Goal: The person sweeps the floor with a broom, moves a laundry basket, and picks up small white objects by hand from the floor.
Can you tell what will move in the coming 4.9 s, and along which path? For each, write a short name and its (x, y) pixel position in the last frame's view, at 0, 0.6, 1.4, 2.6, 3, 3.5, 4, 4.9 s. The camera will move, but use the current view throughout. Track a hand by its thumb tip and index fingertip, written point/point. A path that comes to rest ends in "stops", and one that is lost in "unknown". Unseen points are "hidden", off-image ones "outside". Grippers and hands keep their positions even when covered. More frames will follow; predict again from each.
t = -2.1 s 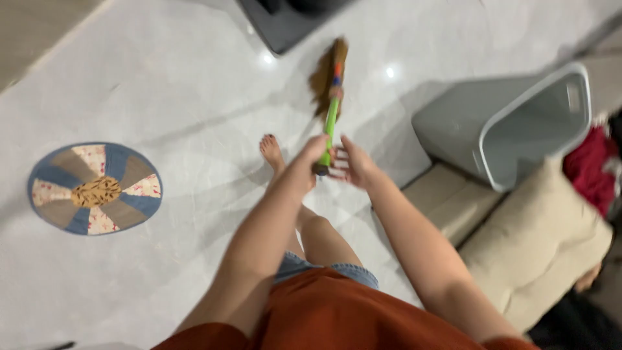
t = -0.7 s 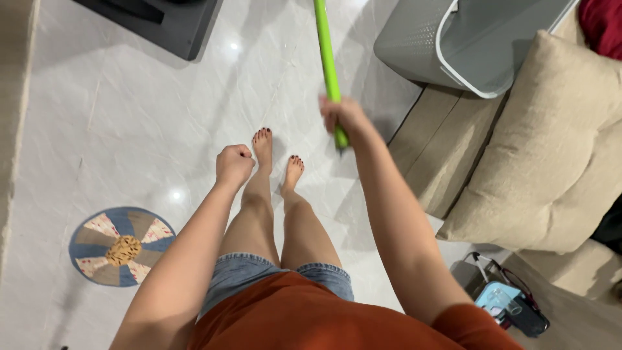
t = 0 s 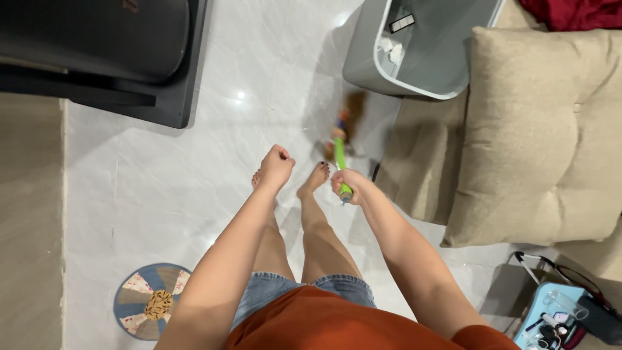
broom with green handle: (340, 146) (376, 130) (402, 82) (350, 90) (408, 17) outside outside (410, 85)
gray plastic laundry basket: (423, 44) (423, 44) (417, 39) outside outside outside outside (267, 66)
left hand: (291, 163)/(286, 159) (383, 65)/(353, 45) (376, 37)/(373, 34) (207, 33)/(207, 25) (208, 22)/(207, 19) (251, 30)/(246, 22) (283, 35)/(280, 32) (269, 151)/(260, 157)
right hand: (334, 177)/(338, 177) (404, 178)/(411, 181) (428, 131)/(437, 136) (356, 112)/(356, 113) (400, 104)/(399, 101) outside outside (461, 96)/(446, 99)

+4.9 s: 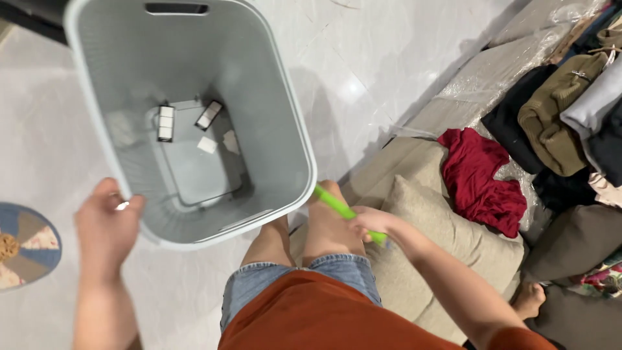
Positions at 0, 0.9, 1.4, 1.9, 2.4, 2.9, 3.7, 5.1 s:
broom with green handle: (323, 194) outside outside outside outside outside outside outside
gray plastic laundry basket: (192, 124) (204, 125) (270, 61) (310, 48) (310, 65) (307, 69) (305, 85) (302, 75)
bunch of small white and black tags: (197, 129) (197, 129) (197, 129) (197, 129) (197, 129) (197, 129) (197, 129) (311, 38)
left hand: (139, 198)/(130, 198) (194, 161)/(189, 166) (258, 100)/(257, 93) (293, 86)/(289, 77) (277, 86)/(263, 74) (303, 53)/(297, 44) (290, 55)/(280, 45) (325, 54)/(318, 51)
right hand: (351, 227)/(343, 221) (427, 39)/(429, 38) (445, 76)/(448, 66) (424, 80)/(424, 77) (385, 39)/(387, 44) (374, 1)/outside outside outside

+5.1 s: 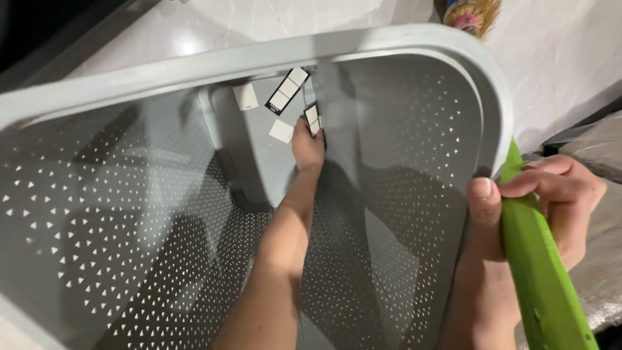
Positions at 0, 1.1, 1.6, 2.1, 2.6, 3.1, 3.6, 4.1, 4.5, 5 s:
broom with green handle: (513, 175) (513, 90) (545, 94) (578, 101) outside outside outside hidden hidden hidden
gray plastic laundry basket: (267, 194) (258, 192) (261, 210) stops
bunch of small white and black tags: (296, 109) (281, 114) (294, 133) (290, 137) (288, 198) (306, 284) outside hidden hidden hidden
left hand: (319, 131)/(306, 123) (272, 120)/(267, 100) (282, 139)/(286, 124) (280, 150)/(280, 138) (304, 217)/(298, 192) outside/(327, 308) outside unknown
right hand: (471, 187)/(509, 199) (470, 182)/(498, 193) (464, 182)/(496, 196) (470, 181)/(503, 192) (475, 212)/(534, 219) outside (603, 263)/(579, 273) outside unknown

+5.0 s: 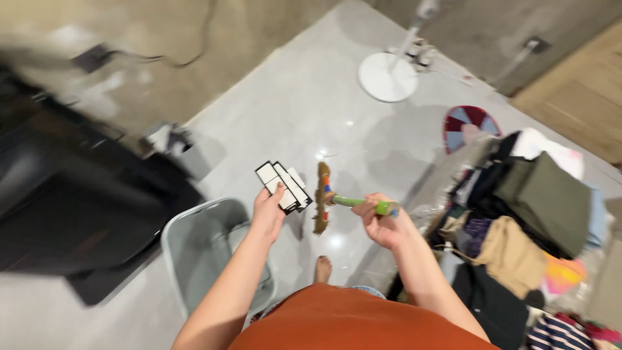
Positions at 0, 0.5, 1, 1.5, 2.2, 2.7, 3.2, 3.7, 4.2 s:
broom with green handle: (341, 200) (400, 148) (421, 82) (482, 59) (509, 6) outside outside outside outside
bunch of small white and black tags: (284, 187) (358, 116) (390, 22) outside outside outside outside outside outside
light wooden door with black knob: (578, 92) (578, 92) (578, 92) (578, 92) (578, 92) (578, 92) outside outside outside
left hand: (280, 186)/(285, 180) (337, 140)/(340, 140) (367, 66)/(370, 69) (470, 34)/(475, 36) outside outside outside outside outside
right hand: (370, 195)/(364, 200) (423, 151)/(411, 152) (446, 88)/(442, 94) (487, 56)/(481, 62) (551, 5)/(544, 4) outside outside outside outside

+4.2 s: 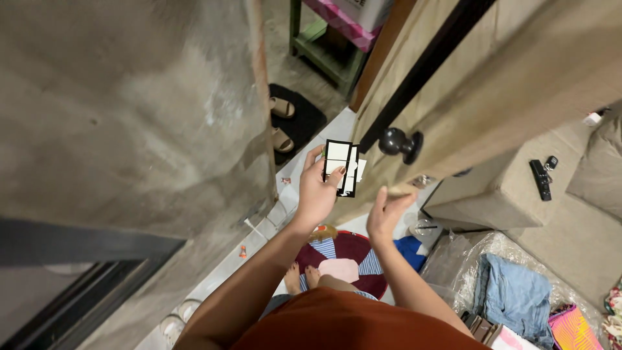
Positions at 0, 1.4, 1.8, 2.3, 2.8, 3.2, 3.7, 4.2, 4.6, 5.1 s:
broom with green handle: (322, 232) (366, 63) outside outside outside outside outside outside (355, 33) (362, 126)
bunch of small white and black tags: (343, 168) (349, 43) (305, 17) (303, 2) outside outside outside outside hidden hidden
light wooden door with black knob: (462, 97) (483, 147) stops
left hand: (340, 169)/(342, 161) (348, 46)/(348, 48) (304, 18)/(303, 19) (298, 4)/(300, 6) outside outside outside (342, 2)/(348, 5) (364, 36)/(369, 41) (362, 132)/(372, 145)
right hand: (383, 189)/(409, 184) (373, 80)/(378, 79) (369, 23)/(374, 21) outside outside outside outside outside (362, 29)/(367, 35) (372, 123)/(377, 133)

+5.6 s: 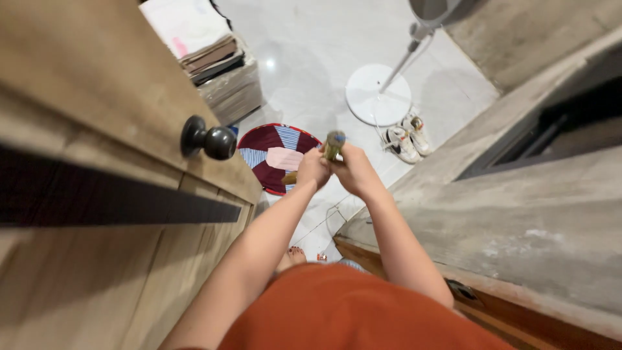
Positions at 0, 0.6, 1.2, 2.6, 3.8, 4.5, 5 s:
broom with green handle: (328, 158) (347, 111) (341, 49) outside outside outside outside
left hand: (332, 160)/(330, 157) (350, 126)/(354, 122) (350, 74)/(355, 74) outside outside outside outside
right hand: (324, 161)/(325, 150) (364, 113)/(358, 94) (379, 31)/(373, 36) outside outside outside outside

